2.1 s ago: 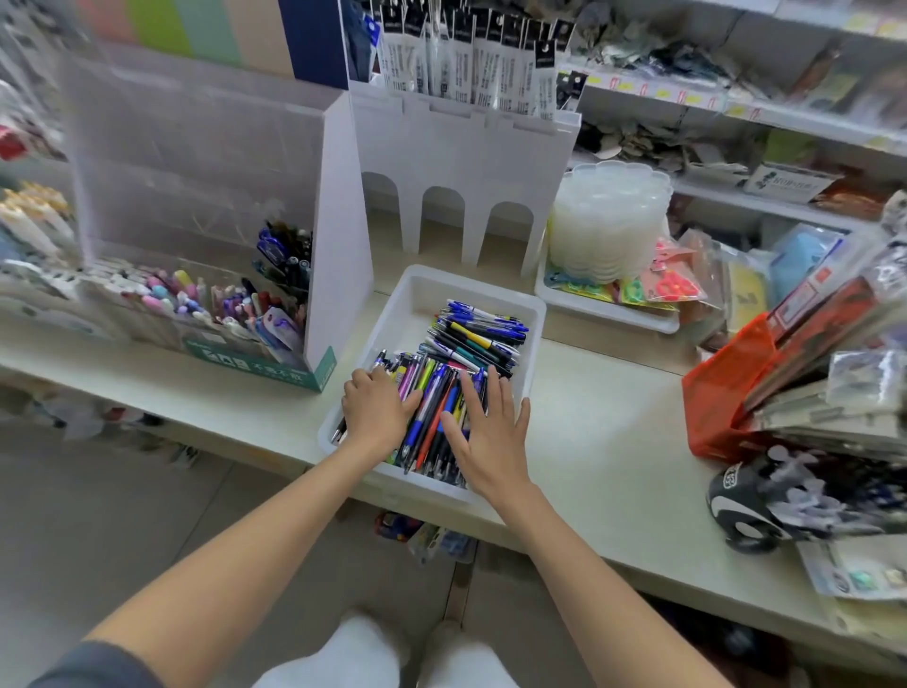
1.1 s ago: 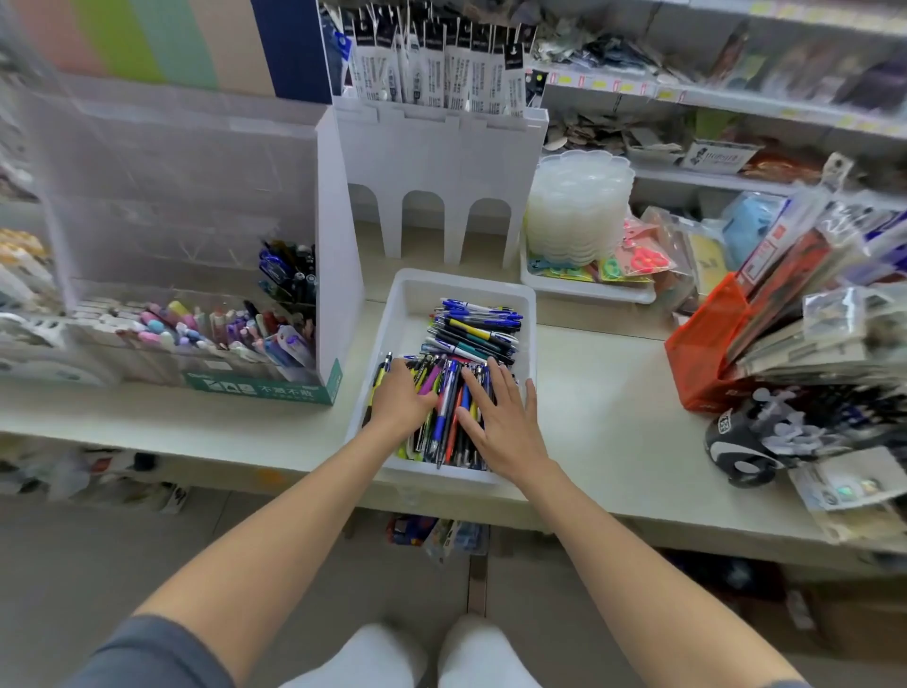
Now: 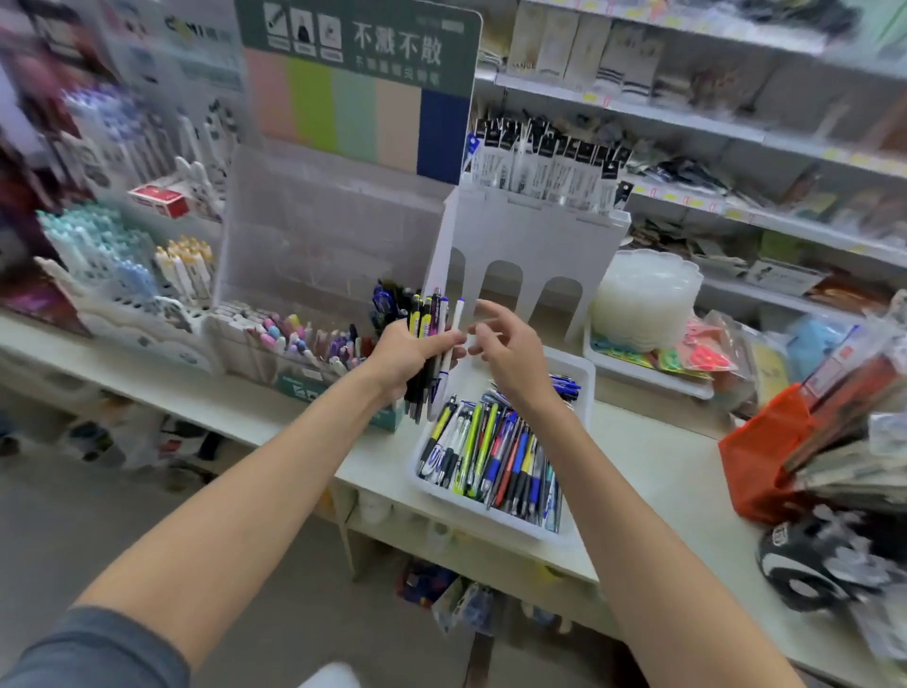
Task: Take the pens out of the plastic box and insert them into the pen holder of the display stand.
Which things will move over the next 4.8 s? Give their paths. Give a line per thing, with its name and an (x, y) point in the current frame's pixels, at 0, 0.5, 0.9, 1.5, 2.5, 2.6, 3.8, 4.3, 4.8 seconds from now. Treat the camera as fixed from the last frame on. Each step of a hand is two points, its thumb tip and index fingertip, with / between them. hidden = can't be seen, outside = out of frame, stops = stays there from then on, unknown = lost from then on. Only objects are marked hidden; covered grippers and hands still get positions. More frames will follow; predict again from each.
bunch of assorted pens: (427, 348) (290, 221) (204, 151) (195, 132) (205, 123) (212, 118) (275, 153) (277, 160) (297, 154)
white pen with purple tip: (449, 348) (319, 225) (261, 77) (225, 136) hidden hidden (255, 144) stops
purple and black pen: hidden hidden hidden hidden hidden hidden (204, 66) (274, 114) (253, 92)
left hand: (463, 339)/(460, 340) (324, 209)/(322, 208) (227, 134)/(223, 138) (226, 119)/(228, 115) (230, 103)/(232, 107) (240, 95)/(247, 96) (300, 135)/(306, 137) (294, 131)/(286, 141) (314, 138)/(321, 140)
right hand: (479, 327)/(478, 302) (331, 189)/(335, 168) (282, 53)/(288, 34) (236, 103)/(236, 90) (256, 96)/(258, 88) (243, 92)/(244, 89) (293, 114)/(296, 92) (348, 139)/(355, 119) (320, 114)/(325, 101)

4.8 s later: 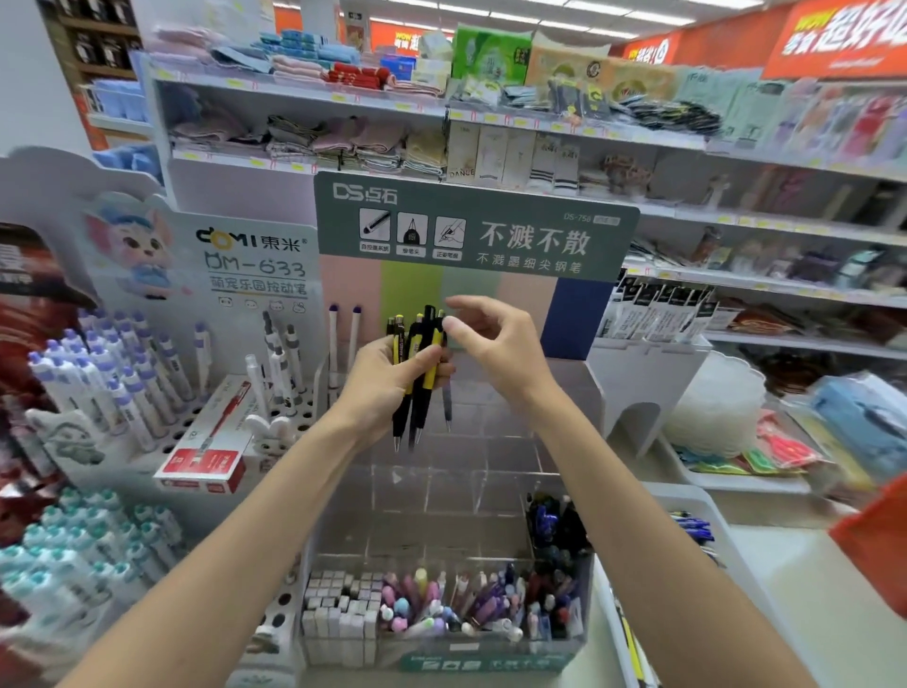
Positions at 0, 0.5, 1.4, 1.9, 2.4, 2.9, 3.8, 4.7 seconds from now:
bunch of assorted pens: (415, 372) (432, 369) (464, 369) (470, 376) (450, 379) (423, 382) hidden hidden
yellow and black pen: (432, 357) (536, 330) (527, 384) (527, 384) (520, 389) (507, 373) (500, 373) (500, 373)
slim black pen: hidden (463, 371) (655, 329) (605, 383) (577, 415) stops
yellow and black pen: hidden hidden hidden hidden hidden (431, 373) (517, 356) (508, 373)
yellow and black pen: hidden hidden hidden hidden hidden (415, 392) (437, 380) (548, 329)
left hand: (438, 349)/(443, 348) (448, 339)/(465, 335) (486, 333)/(503, 326) (489, 354)/(505, 341) (471, 355)/(486, 341) (446, 357)/(462, 342) (459, 351)/(459, 353) (467, 336)/(465, 328)
right hand: (448, 323)/(446, 304) (550, 296)/(556, 277) (635, 277)/(634, 268) (580, 334)/(581, 321) (540, 350)/(552, 340) (506, 346)/(504, 339) (523, 320)/(524, 298) (565, 289)/(582, 277)

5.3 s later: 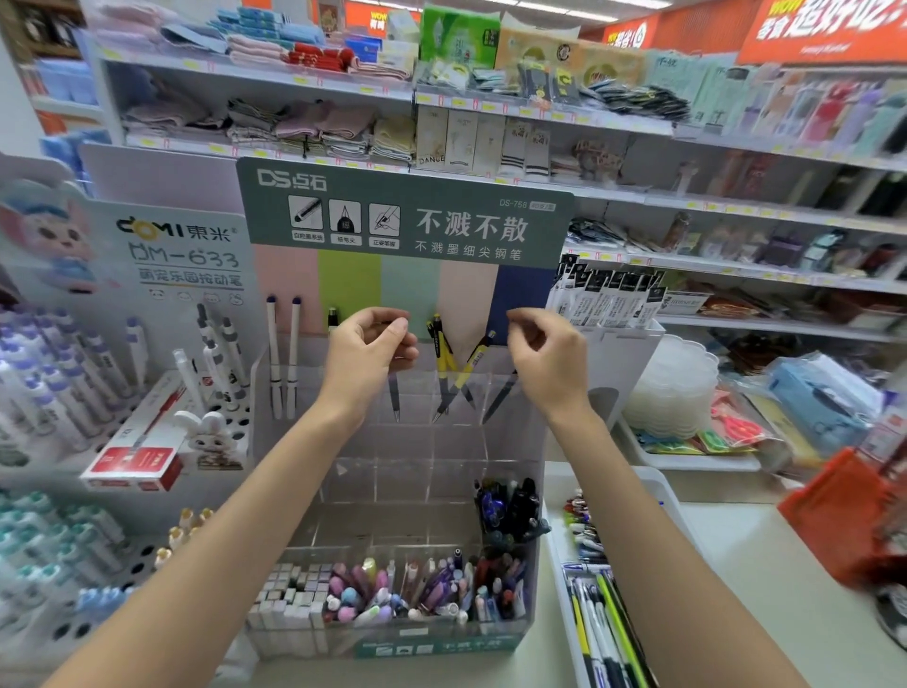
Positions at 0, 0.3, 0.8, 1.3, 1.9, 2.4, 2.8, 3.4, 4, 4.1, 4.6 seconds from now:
slim black pen: (500, 397) (500, 397) (500, 397) (513, 376) (498, 369) stops
left hand: (399, 323)/(405, 321) (392, 319)/(402, 318) (374, 324)/(385, 322) (389, 330)/(397, 330) (402, 338)/(412, 341) (463, 368)/(473, 372) (618, 510)/(627, 510) (668, 626)/(579, 586) (638, 615)/(593, 607) (634, 615)/(594, 611) (644, 585)/(625, 586)
right hand: (517, 328)/(509, 313) (472, 341)/(487, 336) (455, 340)/(455, 327) (534, 331)/(558, 324) (499, 342)/(502, 323) (560, 364)/(557, 354) (656, 507)/(648, 498) (694, 614)/(682, 575) (686, 624)/(676, 578) stops

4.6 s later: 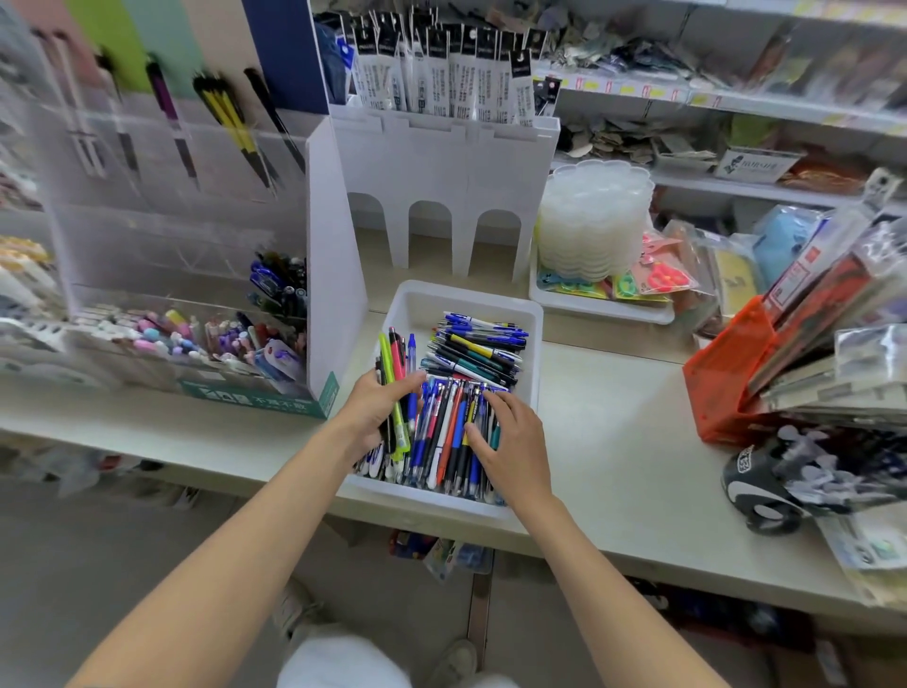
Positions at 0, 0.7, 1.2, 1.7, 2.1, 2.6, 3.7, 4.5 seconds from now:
bunch of colorful pens: (397, 390) (325, 277) (48, 175) outside outside (29, 192) (81, 199) (54, 200)
blue capped pen: (412, 372) (342, 255) (60, 53) (29, 149) stops
white pen with blue clip: hidden hidden (25, 151) outside outside (33, 94) (52, 159) (52, 159)
pink and black pen: hidden hidden hidden hidden hidden outside (59, 93) (136, 219)
left hand: (426, 379)/(417, 380) (347, 257)/(351, 253) (74, 158)/(73, 160) outside/(5, 174) (3, 187)/(26, 189) (54, 173)/(66, 180) (100, 173)/(118, 182) (75, 176)/(84, 180)
right hand: (468, 424)/(488, 391) (348, 225)/(358, 190) (94, 31)/outside (59, 155)/(55, 120) (70, 164)/(68, 135) (110, 37)/(108, 37) (159, 69)/(164, 48) (171, 172)/(201, 178)

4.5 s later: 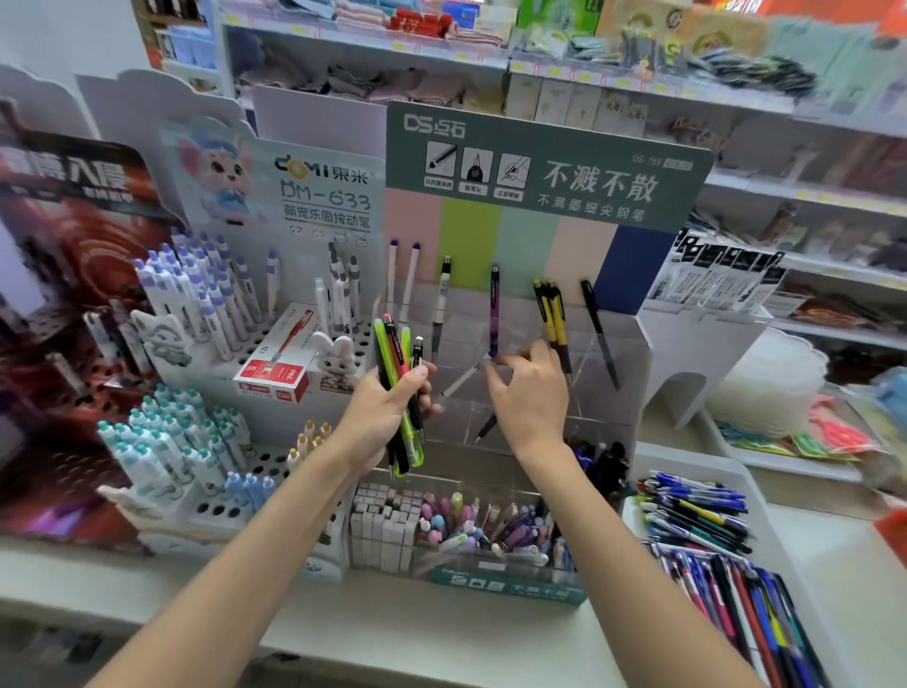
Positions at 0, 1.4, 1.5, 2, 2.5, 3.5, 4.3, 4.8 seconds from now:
bunch of colorful pens: (401, 393) (411, 399) (408, 400) (409, 397) (417, 378) (396, 353) (428, 379) (447, 387)
pink and black pen: (493, 416) (494, 384) (488, 382) (486, 398) stops
black and white pen: hidden (435, 386) (433, 387) (433, 395) (446, 390) (445, 306) (471, 313) (471, 313)
pink and black pen: hidden hidden hidden hidden (420, 340) (405, 320) (522, 363) (495, 402)
lime green pen: hidden hidden hidden hidden hidden hidden (442, 355) (476, 366)
lime green pen: hidden hidden hidden hidden hidden hidden (427, 369) (452, 384)
left hand: (425, 370)/(434, 374) (438, 376)/(445, 387) (433, 377)/(443, 386) (432, 376)/(440, 381) (446, 357)/(454, 357) (418, 324)/(420, 332) (447, 354)/(466, 361) (482, 369)/(496, 371)
right hand: (487, 359)/(501, 361) (500, 366)/(505, 351) (490, 361)/(496, 359) (490, 360)/(494, 363) (454, 335)/(452, 320) (462, 271)/(466, 252) (524, 347)/(532, 311) (488, 345)/(489, 328)

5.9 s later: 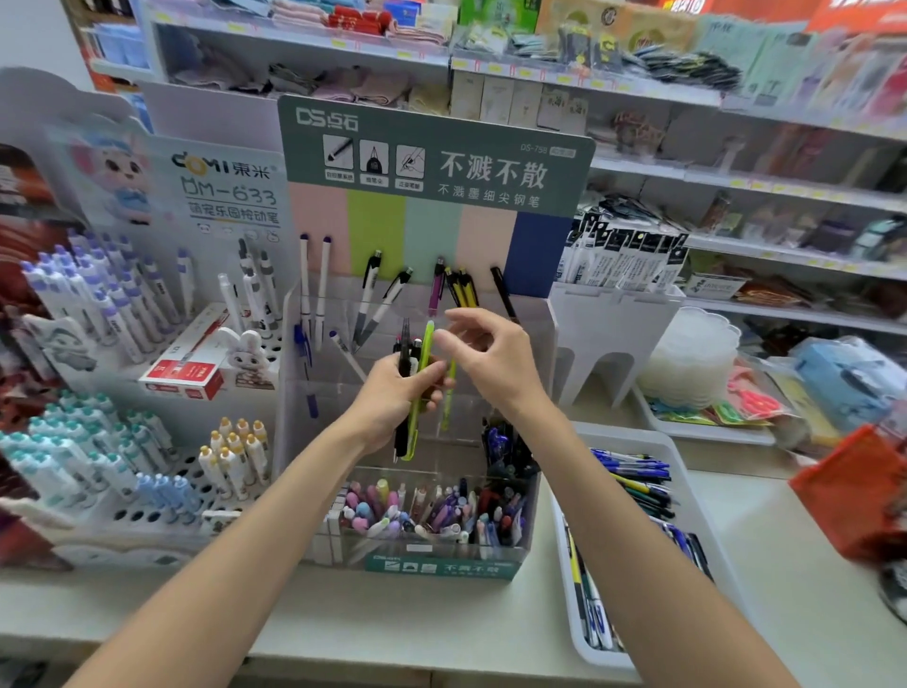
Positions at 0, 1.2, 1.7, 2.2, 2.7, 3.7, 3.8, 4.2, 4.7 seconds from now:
bunch of colorful pens: (411, 390) (385, 377) hidden hidden hidden hidden hidden hidden hidden
lime green pen: (419, 386) (459, 386) stops
black and white pen: hidden (395, 372) (415, 245) (390, 305) stops
slim black pen: hidden (382, 377) (325, 350) (329, 338) (434, 271) (556, 259) (543, 282) (519, 315) (519, 315)
left hand: (443, 364)/(446, 369) (410, 349)/(425, 360) (345, 325)/(360, 330) (333, 298)/(356, 309) (424, 257)/(419, 259) (463, 329)/(460, 322) (466, 329)/(463, 323) (494, 339)/(491, 336) (628, 495)/(621, 488)
right hand: (442, 333)/(445, 318) (419, 321)/(414, 308) (447, 200)/(448, 188) (401, 267)/(405, 242) (479, 290)/(472, 273) (579, 228)/(594, 205) (553, 258)/(559, 233) (576, 317)/(573, 274) (675, 507)/(662, 489)

